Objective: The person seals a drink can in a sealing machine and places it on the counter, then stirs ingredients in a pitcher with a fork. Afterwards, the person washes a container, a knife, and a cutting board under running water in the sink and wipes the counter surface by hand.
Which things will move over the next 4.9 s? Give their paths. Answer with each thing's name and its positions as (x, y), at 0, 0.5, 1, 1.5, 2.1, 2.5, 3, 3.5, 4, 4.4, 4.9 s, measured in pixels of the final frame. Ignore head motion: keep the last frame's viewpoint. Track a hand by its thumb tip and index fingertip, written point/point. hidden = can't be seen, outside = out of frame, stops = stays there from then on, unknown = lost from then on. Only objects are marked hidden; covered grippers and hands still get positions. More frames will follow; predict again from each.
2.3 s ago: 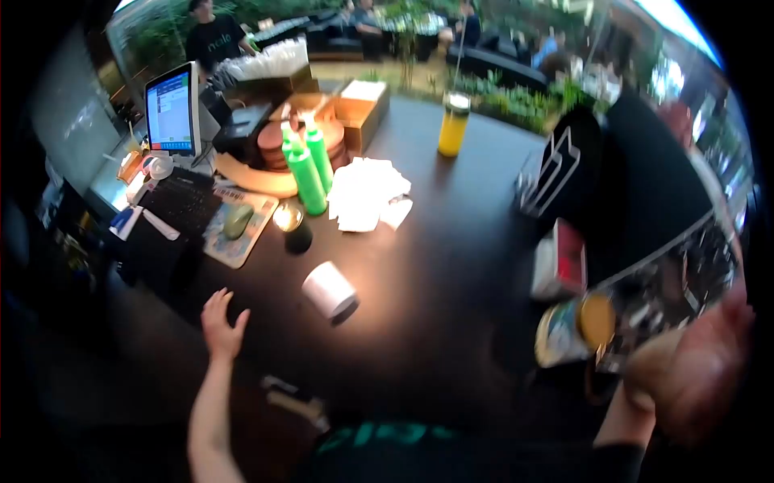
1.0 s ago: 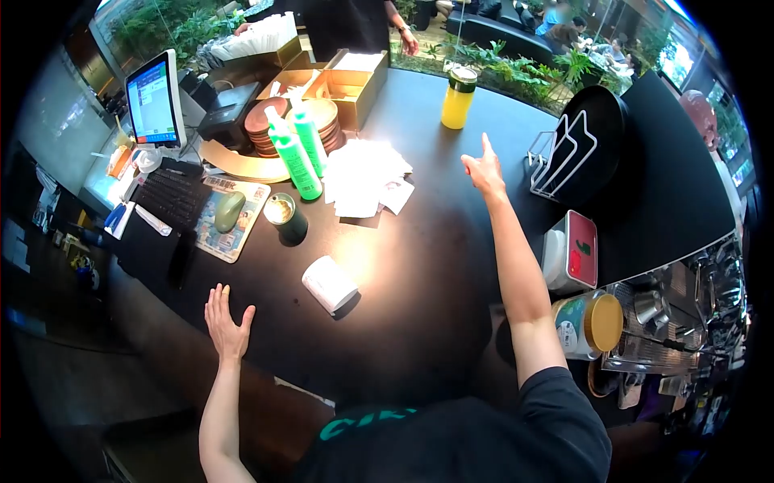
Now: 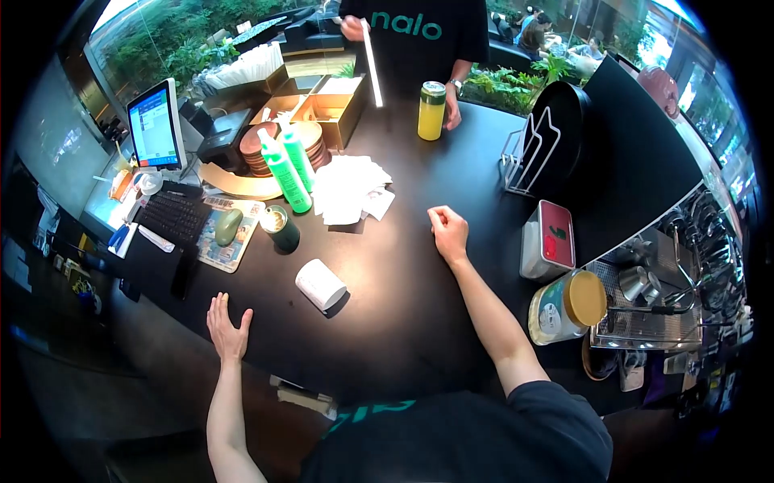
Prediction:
right hand: (431, 211)/(433, 214) (430, 223)/(430, 224) (428, 224)/(429, 226) (376, 210)/(373, 191) (512, 6)/outside (531, 9)/outside (447, 298)/(419, 272) unknown

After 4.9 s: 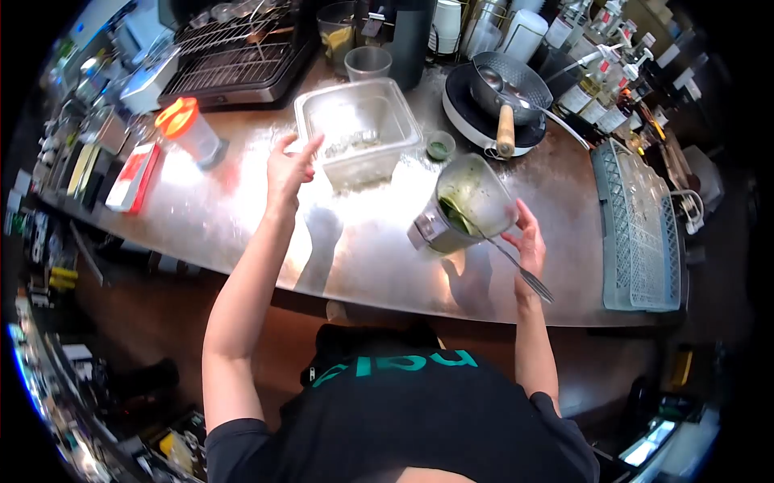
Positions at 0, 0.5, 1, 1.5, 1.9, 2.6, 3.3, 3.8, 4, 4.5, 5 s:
clear square plastic container: (357, 133) (258, 171) (240, 180) (240, 180) (240, 180) (240, 180) (240, 180) (240, 180) (236, 179) (301, 93) (292, 114)
clear pitcher with green mixture: (466, 205) (409, 187) (353, 131) (358, 149) (359, 161) (356, 109) (372, 76) stops
clear plastic cup: (368, 66) (368, 66) (368, 66) (394, 99) (428, 128) (513, 208) stops
small cup of green powder: (439, 147) (439, 147) (439, 147) (439, 147) (439, 147) (439, 147) (439, 147) (412, 109) (407, 103) stops
left hand: (316, 140)/(298, 141) (217, 191)/(215, 164) (250, 164)/(233, 119) (341, 197)/(330, 162) (336, 203)/(324, 174) (335, 125)/(323, 112) (339, 72)/(351, 52) (174, 147)/(167, 130) (198, 194)/(186, 175) (277, 100)/(251, 97) (253, 130)/(251, 122)
right hand: (525, 225)/(519, 200) (458, 174)/(443, 173) (379, 81)/(395, 61) (408, 114)/(416, 107) (440, 160)/(447, 150) (522, 242)/(532, 221) (425, 154)/(465, 135) (402, 114)/(427, 106) (400, 117)/(430, 100) (484, 244)/(486, 231) (464, 243)/(459, 237)

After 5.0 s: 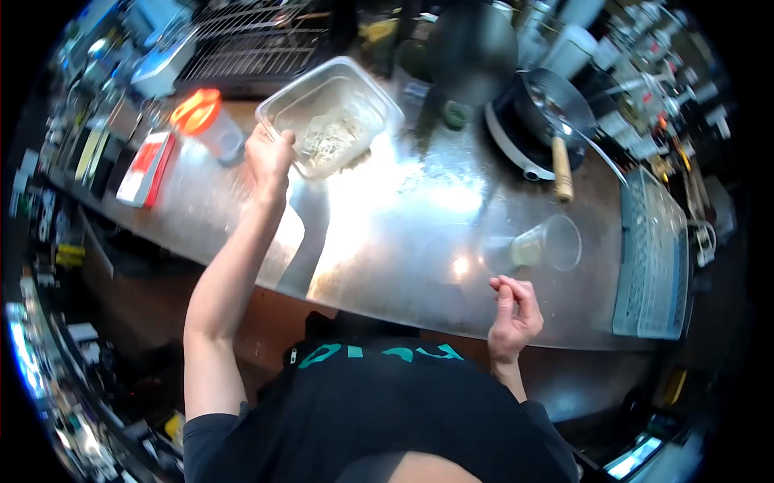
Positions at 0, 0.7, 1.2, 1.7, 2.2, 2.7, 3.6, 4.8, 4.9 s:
clear square plastic container: (329, 118) (116, 359) (68, 305) (45, 199) (72, 148) (69, 142) (84, 137) (84, 128) (81, 133)
left hand: (285, 134)/(281, 124) (109, 376)/(98, 363) (62, 315)/(64, 306) (84, 324)/(87, 322) (58, 250)/(61, 249) (63, 155)/(67, 156) (77, 141)/(80, 136) (72, 130)/(74, 127) (69, 134)/(71, 131)
right hand: (506, 286)/(503, 279) (114, 340)/(101, 345) (62, 321)/(52, 295) (43, 210)/(40, 199) (67, 164)/(67, 149) (63, 153)/(62, 148) (89, 120)/(92, 115) (86, 129)/(93, 123) (84, 135)/(91, 132)

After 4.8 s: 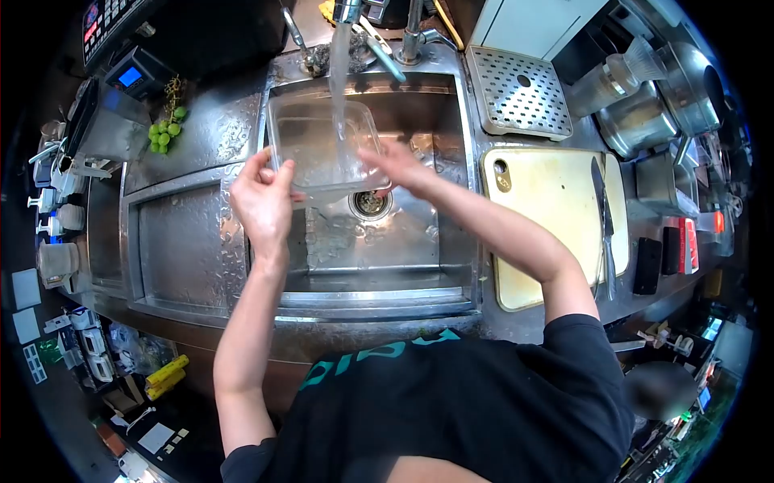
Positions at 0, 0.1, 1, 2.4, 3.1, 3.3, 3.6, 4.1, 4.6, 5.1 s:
clear square plastic container: (327, 147) (322, 170) (338, 168) (345, 223) (362, 195) (319, 229) (383, 193) (325, 171) (366, 151) (360, 250)
left hand: (289, 163)/(274, 150) (294, 186)/(274, 171) (313, 224)/(297, 210) (280, 283)/(269, 270) (253, 320)/(251, 314) (244, 336)/(243, 330) (243, 346)/(243, 340) (260, 308)/(258, 302) (297, 256)/(293, 247) (356, 266)/(342, 219)
right hand: (361, 151)/(366, 130) (362, 173)/(363, 162) (379, 145)/(385, 146) (384, 193)/(395, 203) (367, 178)/(381, 187) (316, 208)/(329, 213) (358, 178)/(368, 183) (371, 134)/(373, 141) (422, 134)/(428, 137) (411, 190)/(414, 200)

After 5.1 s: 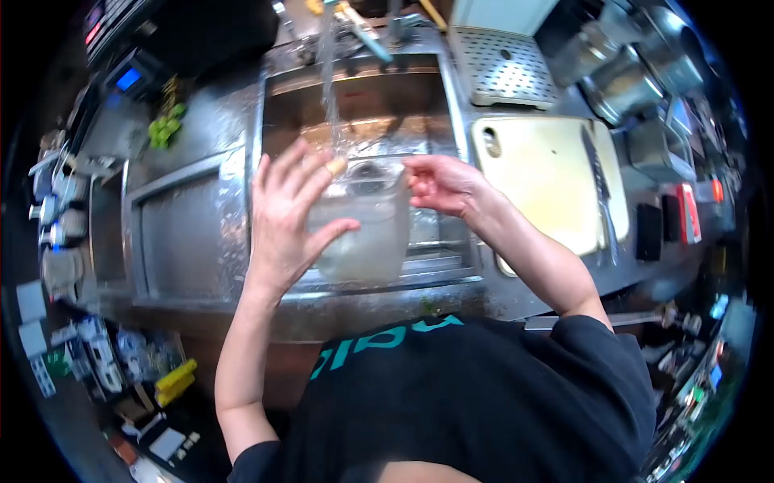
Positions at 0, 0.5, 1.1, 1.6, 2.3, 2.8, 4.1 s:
clear square plastic container: (357, 220) (343, 233) (292, 250) (293, 250) (299, 269) (288, 258) (186, 423)
long spoon with black handle: (601, 193) (601, 193) (607, 174) (490, 121) (439, 152) (538, 238) (159, 373)
left hand: (351, 222)/(335, 176) (304, 198)/(317, 217) (261, 241)/(283, 245) (251, 256)/(271, 249) (224, 291)/(242, 267) (247, 291)/(265, 276) (210, 457)/(199, 457)
right hand: (404, 159)/(407, 168) (462, 43)/(466, 47) (592, 138)/(602, 141) (489, 129)/(493, 123) (382, 116)/(383, 130) (485, 182)/(481, 192) (194, 305)/(186, 300)

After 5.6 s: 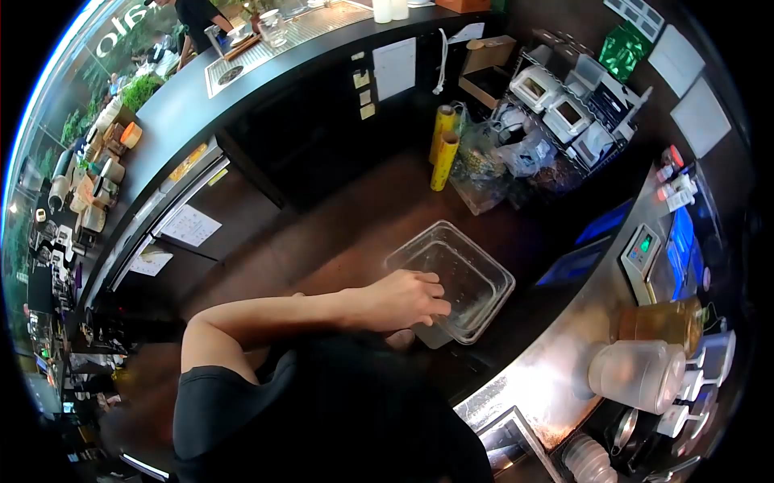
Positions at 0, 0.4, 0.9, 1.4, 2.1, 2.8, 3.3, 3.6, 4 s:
clear square plastic container: (450, 283) (409, 285) outside outside outside stops
left hand: (427, 326)/(433, 314) (359, 322)/(371, 315) (225, 419)/(255, 439) outside outside unknown

